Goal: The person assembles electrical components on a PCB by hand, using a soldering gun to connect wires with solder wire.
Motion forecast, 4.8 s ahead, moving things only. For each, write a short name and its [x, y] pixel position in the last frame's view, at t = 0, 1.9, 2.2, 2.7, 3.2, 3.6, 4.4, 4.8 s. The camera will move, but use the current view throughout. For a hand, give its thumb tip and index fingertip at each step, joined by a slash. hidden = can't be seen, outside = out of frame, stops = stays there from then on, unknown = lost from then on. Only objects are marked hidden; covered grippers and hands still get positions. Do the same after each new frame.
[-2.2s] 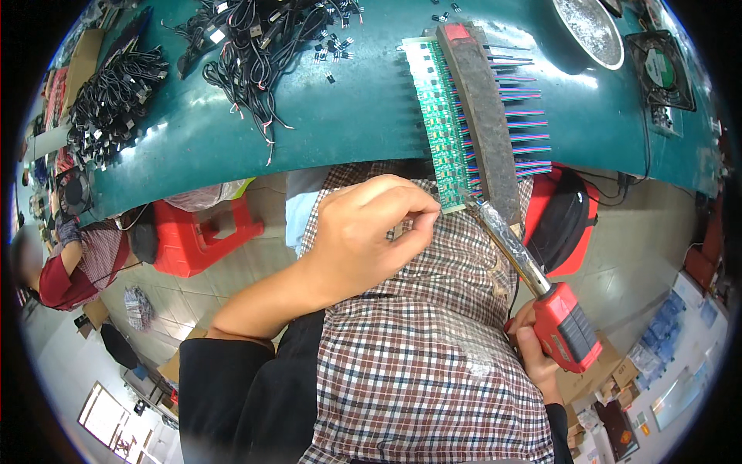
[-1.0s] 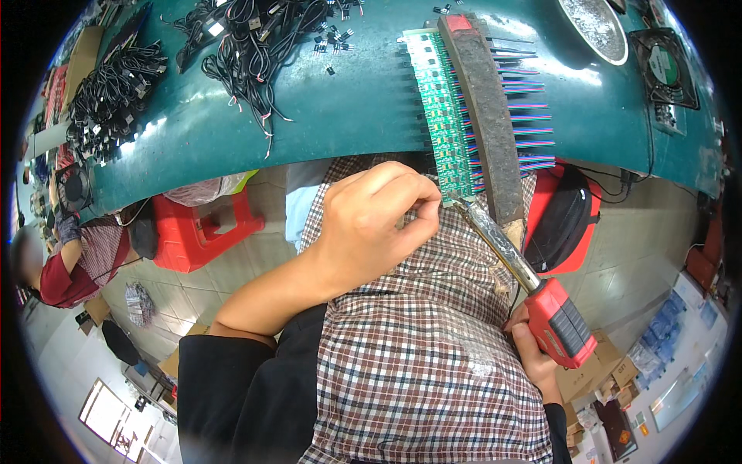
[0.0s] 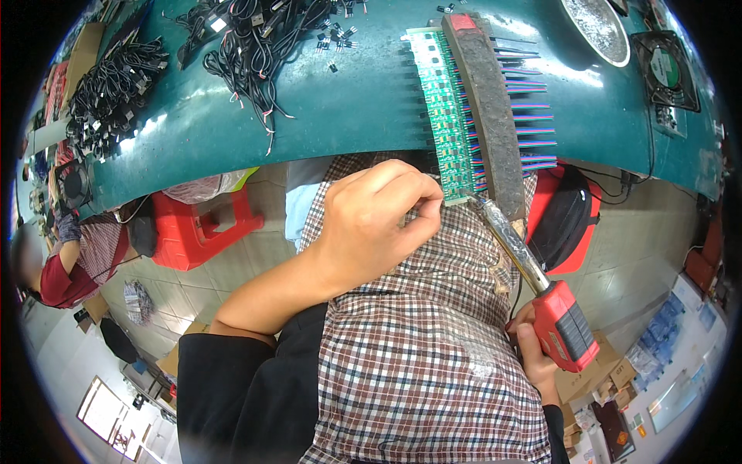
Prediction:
red soldering gun: [558, 312] [555, 310] [578, 306] [683, 256] [716, 238] [694, 186] [677, 162] [603, 104]
black USB cable: hidden hidden hidden hidden hidden hidden [394, 54] [418, 112]
left hand: [426, 199]/[429, 194] [429, 201]/[431, 195] [432, 205]/[433, 196] [277, 127]/[286, 112] [212, 50]/[220, 39] outside [419, 65]/[415, 57] [460, 113]/[452, 98]
right hand: [507, 331]/[514, 319] [504, 330]/[511, 320] [533, 318]/[529, 314] [644, 249]/[639, 237] [685, 221]/[673, 217] [659, 179]/[659, 174] [598, 182]/[622, 138] [515, 167]/[547, 92]

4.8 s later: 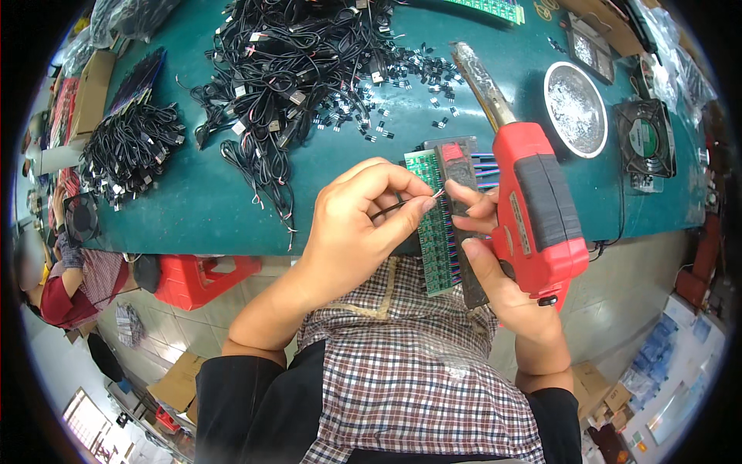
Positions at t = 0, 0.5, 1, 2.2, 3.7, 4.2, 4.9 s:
red soldering gun: [533, 191] [579, 233] [495, 252] [557, 278] [553, 289] [551, 289] [563, 282]
dark metal bar with red tape: [465, 226] [465, 226] [467, 210] [482, 214] stops
black USB cable: [394, 206] [390, 165] hidden hidden hidden hidden [302, 195]
left hand: [424, 204]/[419, 193] [405, 168]/[402, 162] [407, 174]/[409, 166] [409, 172]/[408, 164] [409, 171]/[407, 163] stops
right hand: [461, 243]/[488, 187] [501, 277]/[521, 224] [454, 264]/[510, 227] [507, 306]/[516, 289] [505, 311]/[512, 309] [502, 311]/[511, 304] [517, 306]/[520, 301]

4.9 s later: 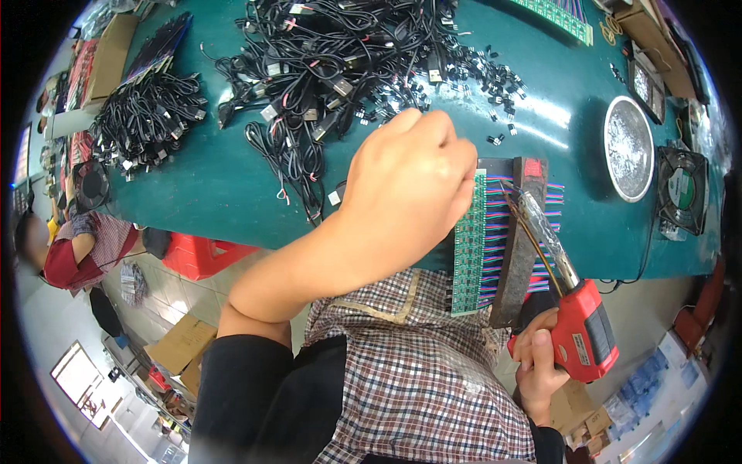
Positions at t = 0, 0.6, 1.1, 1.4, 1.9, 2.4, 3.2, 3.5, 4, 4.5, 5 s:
red soldering gun: [581, 318] [594, 325] [610, 316] [614, 320] [616, 266] [594, 233] [611, 278] [578, 322] [561, 316] [571, 321] [567, 328]
black USB cable: [339, 194] [366, 176] stops
black USB cable: hidden [312, 62] [471, 157] [467, 156] [441, 224] [472, 253] hidden hidden hidden hidden hidden
left hand: [461, 179]/[458, 172] [318, 140]/[270, 94] [449, 172]/[441, 159] [473, 164]/[459, 156] [476, 228]/[470, 223] [482, 260]/[479, 251] [438, 191]/[446, 184] [447, 187]/[455, 183] unknown
right hand: [534, 334]/[537, 327] [545, 336]/[547, 328] [567, 320]/[563, 321] [571, 324]/[567, 320] [530, 283]/[567, 255] [507, 258]/[553, 217] [550, 291]/[570, 261] [525, 335]/[540, 315] [516, 334]/[520, 328] [526, 333]/[534, 331] [519, 341]/[525, 332]

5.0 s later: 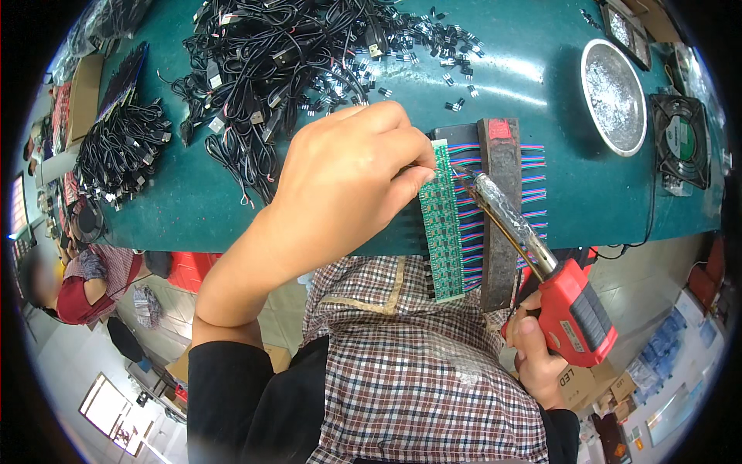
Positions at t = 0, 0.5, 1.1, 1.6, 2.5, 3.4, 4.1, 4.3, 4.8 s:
red soldering gun: [569, 299] [561, 299] [558, 298] [570, 302] [583, 292] [580, 223] [589, 294] [564, 302] [548, 293]
black USB cable: hidden hidden hidden hidden [202, 22] [392, 222] [401, 202] [403, 198] [404, 196]
left hand: [415, 172]/[417, 161] [414, 170]/[416, 161] [405, 189]/[418, 174] [403, 190]/[415, 174] [201, 35]/[184, 36] [438, 201]/[429, 203] [419, 181]/[410, 185] stops
right hand: [517, 318]/[524, 308] [511, 317]/[512, 319] [507, 318]/[509, 314] [516, 322]/[523, 311] [538, 307]/[543, 293] [492, 261]/[525, 208] [519, 318]/[542, 277] [509, 322]/[520, 301] [502, 311]/[506, 309]

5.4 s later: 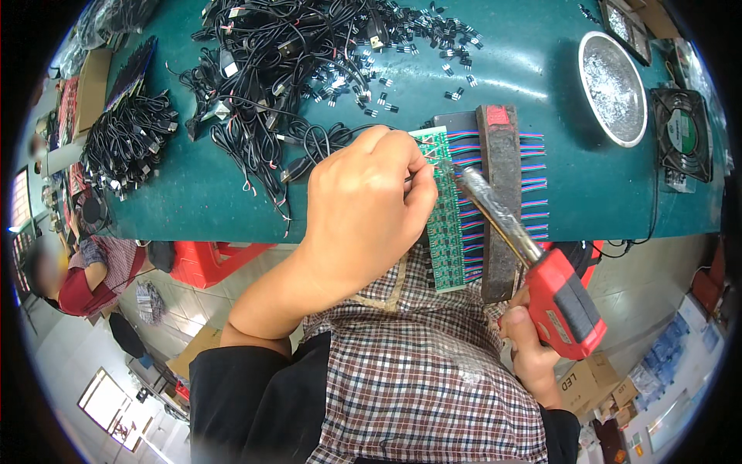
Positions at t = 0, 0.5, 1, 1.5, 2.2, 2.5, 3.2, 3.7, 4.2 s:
red soldering gun: [558, 290] [563, 298] [558, 298] [560, 302] [572, 296] [582, 294] [589, 290] stops
black USB cable: hidden hidden hidden hidden hidden hidden [240, 165] [299, 250] [291, 217]
left hand: [420, 168]/[410, 171] [419, 168]/[409, 171] [419, 168]/[409, 175] [421, 169]/[409, 177] [417, 175]/[415, 171] [247, 112]/[255, 84] [248, 199]/[232, 186] [277, 252]/[300, 243] [251, 181]/[257, 164]
right hand: [512, 310]/[518, 304] [512, 317]/[515, 310] [508, 316]/[513, 318] [508, 320]/[510, 320] [523, 312]/[523, 303] [534, 311]/[535, 303] [543, 308]/[543, 304] stops

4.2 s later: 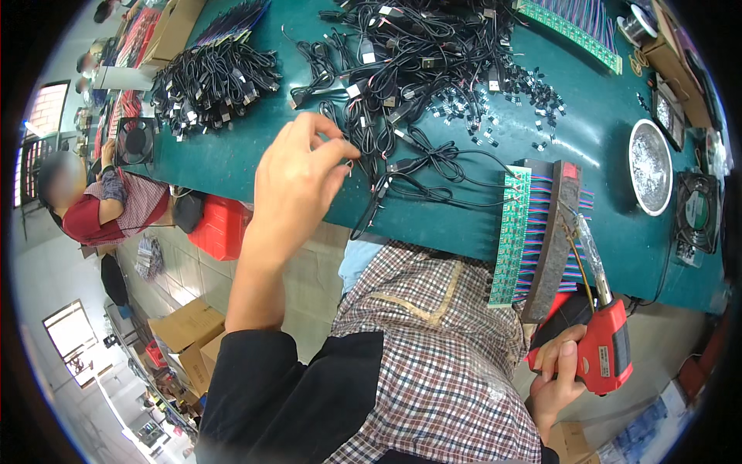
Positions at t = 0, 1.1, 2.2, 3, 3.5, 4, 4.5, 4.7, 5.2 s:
red soldering gun: [604, 333] [619, 333] [639, 281] [620, 260] [621, 310] [581, 337] [576, 329] [575, 329] [581, 338]
black USB cable: [365, 211] hidden [380, 217] [379, 218] [370, 207] [376, 186] stops
left hand: [335, 166]/[349, 153] [419, 138]/[402, 49] [524, 294]/[524, 284] [511, 272]/[506, 267] [492, 216]/[487, 213] [500, 202]/[485, 197] stops
right hand: [566, 339]/[564, 338] [580, 334]/[576, 330] [540, 294]/[591, 260] [533, 285]/[587, 248] [561, 325]/[582, 292] [539, 345]/[540, 336] [536, 336]/[535, 337] [537, 336]/[534, 339] [538, 348]/[543, 343]

